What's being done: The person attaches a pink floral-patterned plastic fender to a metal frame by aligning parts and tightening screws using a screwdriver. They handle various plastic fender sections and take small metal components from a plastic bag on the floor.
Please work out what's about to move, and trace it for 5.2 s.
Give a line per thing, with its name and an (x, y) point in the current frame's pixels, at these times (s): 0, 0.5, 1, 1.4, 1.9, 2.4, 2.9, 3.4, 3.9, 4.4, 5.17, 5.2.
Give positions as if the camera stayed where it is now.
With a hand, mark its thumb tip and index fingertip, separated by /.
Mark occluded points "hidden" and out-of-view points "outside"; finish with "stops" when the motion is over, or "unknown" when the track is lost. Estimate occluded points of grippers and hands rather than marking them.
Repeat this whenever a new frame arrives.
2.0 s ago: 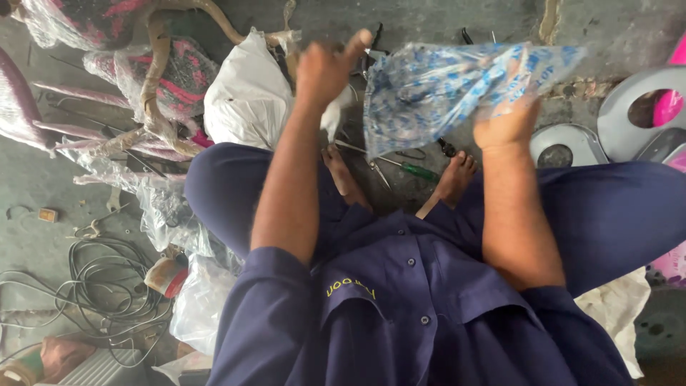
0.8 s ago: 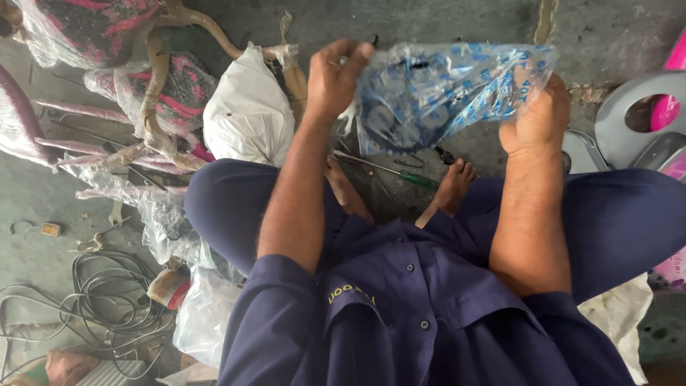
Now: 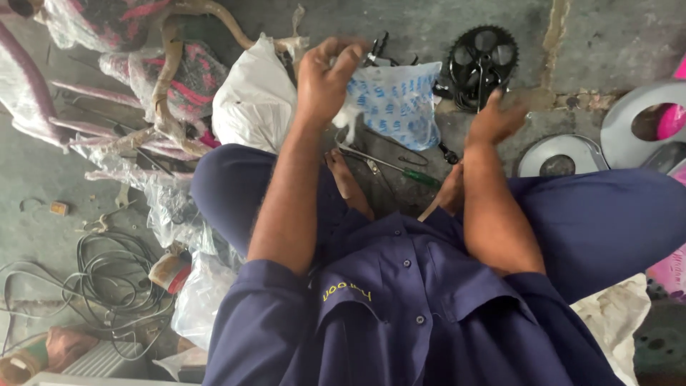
blue-printed plastic bag: (394, 102) (403, 86) (235, 225) outside outside outside hidden hidden hidden hidden hidden hidden
white plastic carrier bag: hidden outside outside outside outside outside (266, 381) (253, 380) (230, 383) (235, 358) stops
translucent whitish plastic bag: (204, 298) (204, 298) (204, 298) (204, 298) (204, 298) (233, 322) (218, 308) (184, 353) (184, 337) stops
left hand: (354, 50)/(356, 56) (407, 114)/(393, 91) (261, 203)/(217, 198) outside outside outside (265, 326)/(261, 328) (269, 339)/(263, 343) (250, 385)/(243, 384) (231, 193)/(222, 192) (174, 234)/(154, 244) (171, 234)/(157, 244)
right hand: (500, 84)/(515, 84) (439, 91)/(411, 76) (230, 275)/(216, 233) (219, 382)/(196, 375) (235, 365)/(212, 362) outside outside (239, 369)/(222, 365) (282, 156)/(286, 147) (380, 136)/(377, 118) (414, 124)/(419, 116) (414, 122)/(419, 113)

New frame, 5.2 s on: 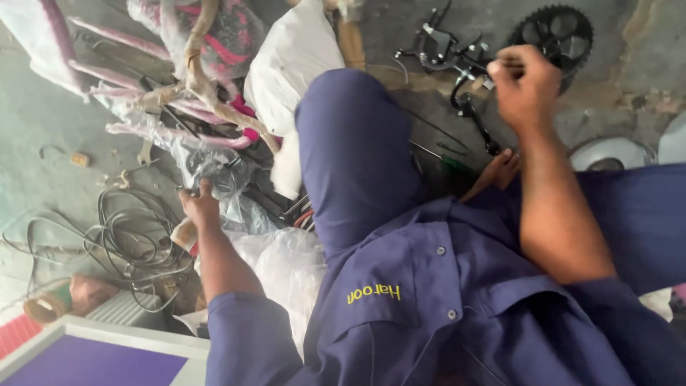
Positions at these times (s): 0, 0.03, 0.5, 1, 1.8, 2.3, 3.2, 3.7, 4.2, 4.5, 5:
clear plastic parts bag: (209, 169) (210, 169) (210, 193) (374, 47) (470, 57) (403, 79) (482, 34) (464, 86) (443, 60) (485, 35) (493, 21)
coiled black brake cable: hidden hidden hidden hidden (470, 60) hidden hidden hidden (425, 66) (467, 37) (473, 23)
black brake lever: hidden hidden hidden hidden outside hidden hidden hidden hidden (517, 7) outside
left hand: (212, 176)/(190, 185) (209, 176)/(192, 186) (163, 171)/(168, 182) (290, 53)/(288, 14) (412, 29)/(398, 15) (405, 32)/(383, 33) (456, 61)/(445, 65) (420, 85)/(424, 61) (337, 23)/(339, 21) (405, 32)/(385, 33) (448, 67)/(425, 68)
right hand: (492, 68)/(499, 60) (490, 67)/(496, 59) (439, 89)/(446, 83) (470, 51)/(444, 29) (521, 32)/(511, 21) (431, 100)/(437, 70) (457, 76)/(463, 68) (508, 73)/(514, 75) (522, 75)/(531, 72) (545, 60)/(568, 53) (459, 74)/(468, 54)

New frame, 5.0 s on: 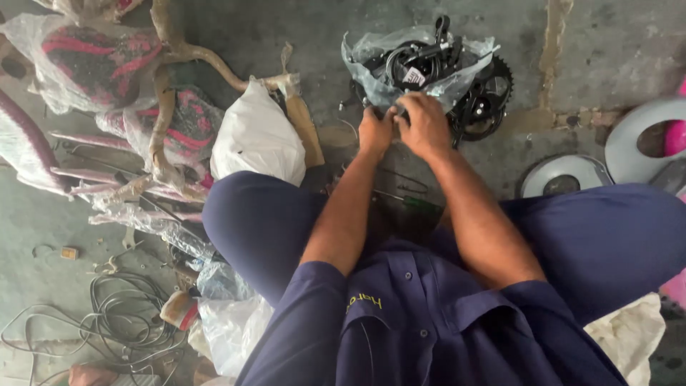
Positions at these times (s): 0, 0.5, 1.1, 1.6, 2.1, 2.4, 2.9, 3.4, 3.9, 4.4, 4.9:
white plastic carrier bag: hidden hidden hidden hidden hidden hidden hidden hidden hidden (282, 383) (278, 363)
clear plastic parts bag: (418, 66) (415, 60) (408, 86) (405, 97) (417, 86) (418, 78) (398, 77) (367, 76) (260, 134) hidden hidden
coiled black brake cable: (411, 64) (410, 61) (383, 42) stops
black brake lever: (442, 34) (443, 36) (362, 16) (362, 16) hidden hidden hidden hidden hidden hidden hidden
black brake caliper: hidden hidden hidden hidden (417, 122) (406, 122) (393, 125) stops
left hand: (395, 107)/(377, 110) (393, 94)/(389, 95) (368, 86)/(341, 78) (369, 120)/(347, 113) (391, 117)/(377, 111) (371, 87)/(349, 86) (342, 64)/(335, 47) (369, 82)/(335, 49) (237, 140)/(221, 127) (280, 366)/(259, 358) (247, 330)/(255, 328)
right hand: (399, 116)/(402, 99) (397, 119)/(405, 89) (444, 77)/(436, 79) (421, 104)/(424, 101) (446, 86)/(442, 88) (441, 81)/(440, 88) (458, 61)/(459, 39) (384, 98)/(375, 83) (348, 136)/(330, 107) (317, 139)/(313, 121) (270, 207)/(269, 192)

